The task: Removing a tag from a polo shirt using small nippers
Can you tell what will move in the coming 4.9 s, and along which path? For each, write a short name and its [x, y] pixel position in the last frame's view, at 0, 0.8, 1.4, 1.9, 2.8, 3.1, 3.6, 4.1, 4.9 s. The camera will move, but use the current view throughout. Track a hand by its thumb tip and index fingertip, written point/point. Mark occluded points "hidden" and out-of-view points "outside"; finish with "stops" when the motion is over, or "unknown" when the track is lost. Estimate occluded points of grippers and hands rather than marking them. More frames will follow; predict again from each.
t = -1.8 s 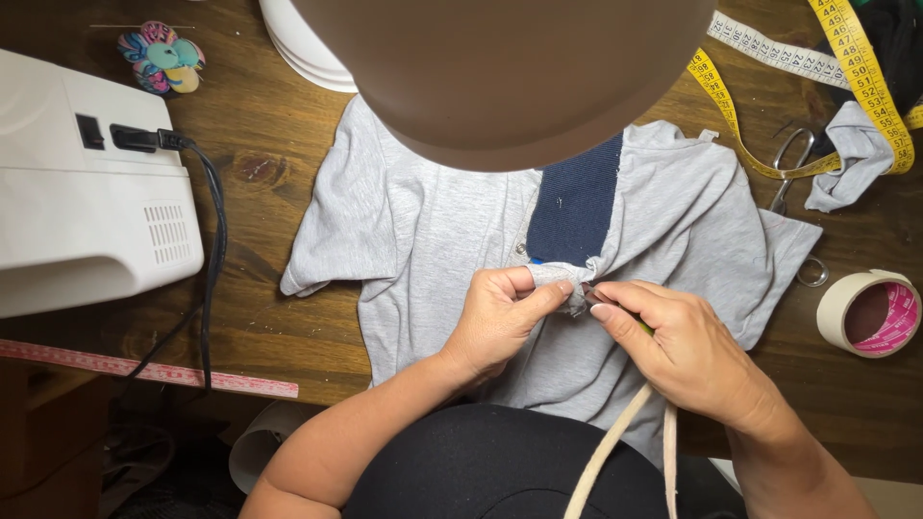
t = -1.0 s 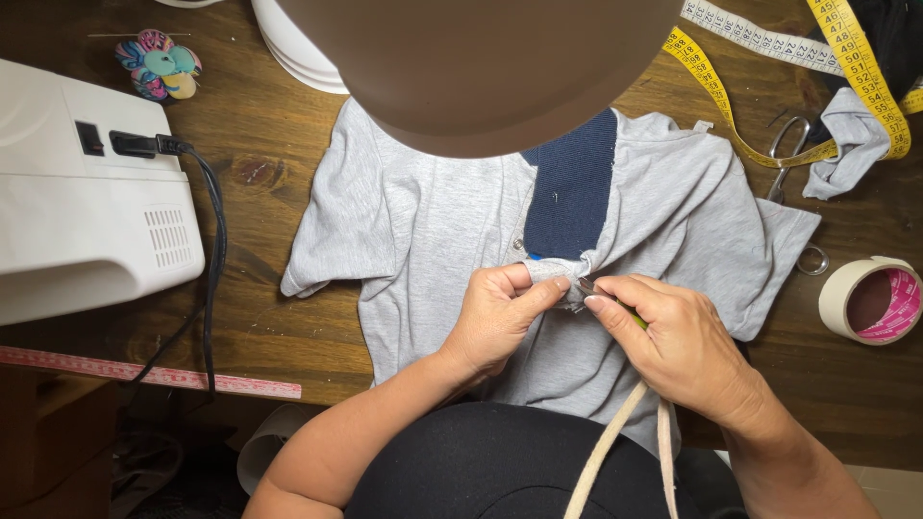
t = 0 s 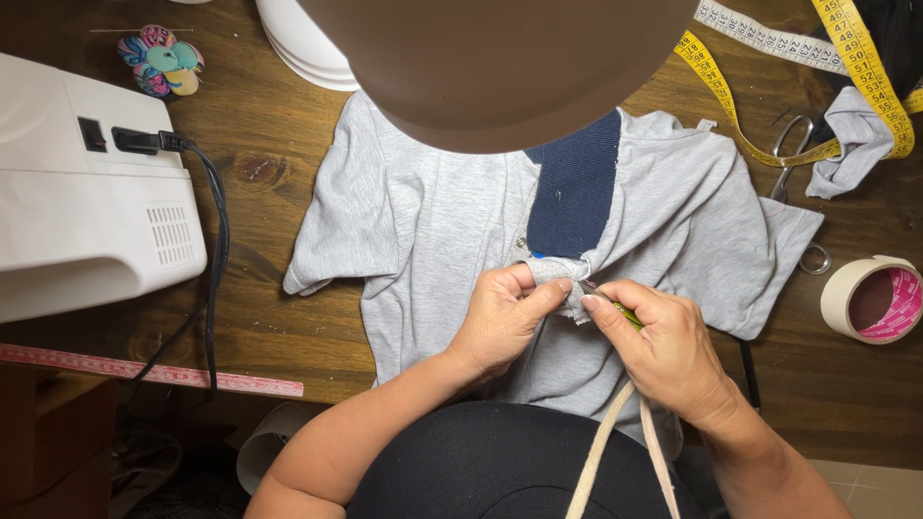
small yellow-green nippers on a cord: [620, 307] [642, 291] [611, 233] [602, 233] [608, 229] [610, 233] [602, 225] [605, 223] [620, 214]
left hand: [574, 281]/[581, 274] [563, 282]/[575, 272] [575, 282]/[573, 293] [551, 274]/[531, 307] [549, 275]/[546, 282] [551, 269]/[549, 260] [563, 266]/[565, 258] [564, 280]/[550, 292] [570, 279]/[587, 266]
right hand: [592, 295]/[587, 307] [608, 288]/[588, 245] [582, 270]/[586, 257] [570, 257]/[552, 251] [605, 246]/[599, 237] [581, 266]/[578, 258] [570, 253]/[576, 254] [572, 240]/[574, 240] [573, 226]/[567, 218]

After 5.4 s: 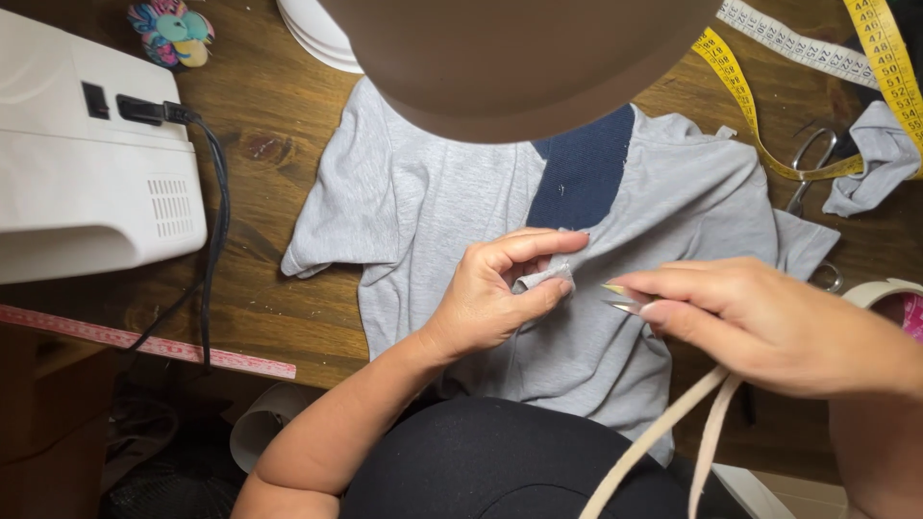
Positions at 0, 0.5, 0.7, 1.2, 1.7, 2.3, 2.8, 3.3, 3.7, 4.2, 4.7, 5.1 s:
gray polo shirt with navy collar: [534, 239] [525, 243] [522, 244] [522, 245] [521, 245] [523, 245] [521, 245] [530, 258] [550, 255] [551, 271] stops
small yellow-green nippers on a cord: [652, 306] [623, 275] [617, 273] [619, 281] [620, 286] [619, 285] [661, 282] [633, 320] [631, 344] [638, 395] [610, 432] [562, 386]
left hand: [567, 283]/[582, 240] [570, 288]/[590, 241] [567, 292]/[596, 247] [570, 296]/[599, 248] [572, 301]/[602, 248] [570, 303]/[604, 249] [564, 289]/[559, 213] [575, 288]/[573, 259] [591, 284]/[590, 269] [591, 305]/[584, 301] [585, 307]/[582, 313] [583, 310]/[579, 312]
right hand: [648, 313]/[606, 295] [606, 272]/[650, 316] [599, 275]/[650, 318] [604, 284]/[657, 302] [611, 286]/[668, 323] [604, 283]/[668, 323] [612, 292]/[606, 281] [584, 310]/[604, 298] [590, 316]/[609, 316] [600, 365]/[621, 365] [655, 412]/[609, 369] [603, 360]/[557, 339]

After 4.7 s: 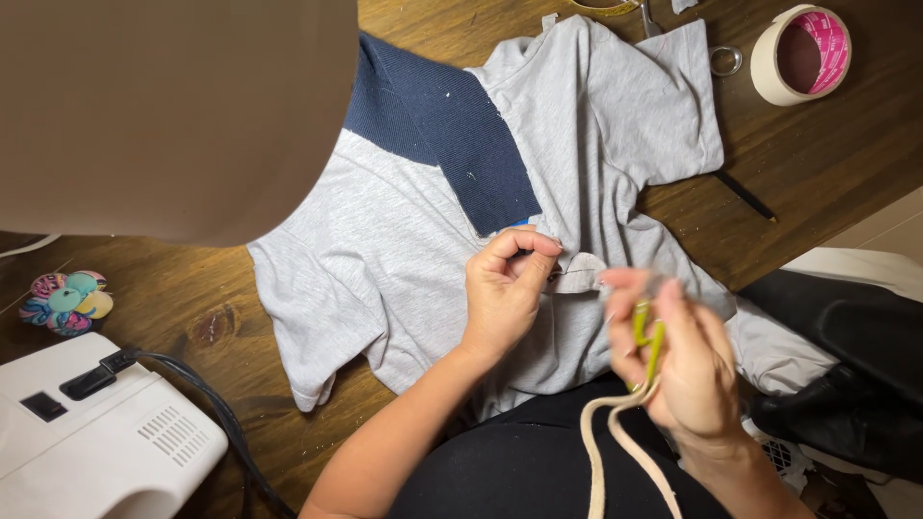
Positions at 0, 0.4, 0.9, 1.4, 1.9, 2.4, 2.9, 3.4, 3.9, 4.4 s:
small yellow-green nippers on a cord: [648, 329] [589, 321] [586, 326] [590, 330] [587, 326] [588, 330] [587, 329] [586, 327] [584, 327] [640, 298]
right hand: [668, 284]/[607, 280] [602, 274]/[555, 286] [601, 278]/[556, 292] [609, 276]/[571, 293] [601, 272]/[578, 294] [607, 275]/[573, 298] [603, 274]/[571, 300] [601, 274]/[575, 299] [600, 276]/[574, 298] [593, 279]/[627, 242]

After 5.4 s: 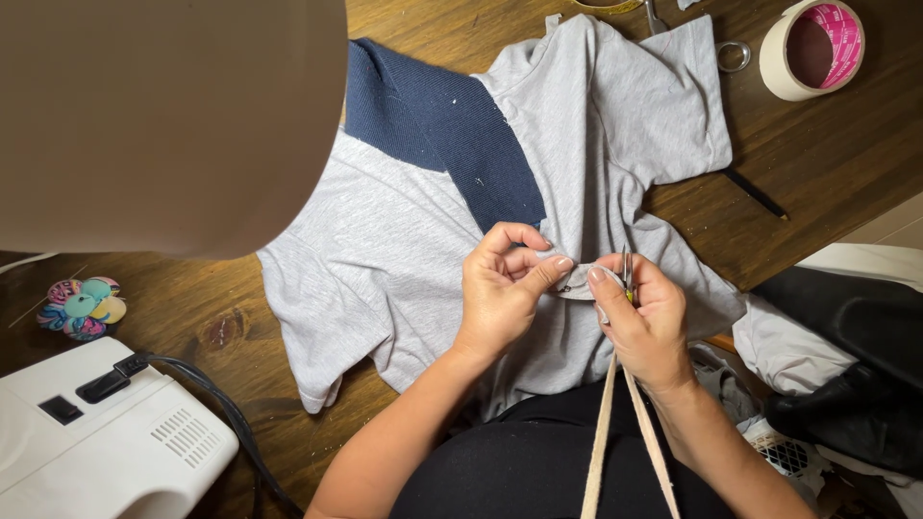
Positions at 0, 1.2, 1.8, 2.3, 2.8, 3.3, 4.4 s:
small yellow-green nippers on a cord: [629, 291] [587, 333] [591, 338] [625, 306] [656, 310] [589, 342] [592, 338]
left hand: [569, 259]/[545, 243] [568, 262]/[544, 252] [579, 263]/[554, 251] [572, 257]/[543, 244] [561, 248]/[534, 228] [564, 250]/[540, 234] [570, 253]/[543, 243]
right hand: [594, 271]/[593, 271] [608, 286]/[558, 303] [605, 279]/[573, 303] [589, 285]/[597, 280] [624, 280]/[623, 277] [601, 294]/[552, 302] [604, 280]/[576, 315]

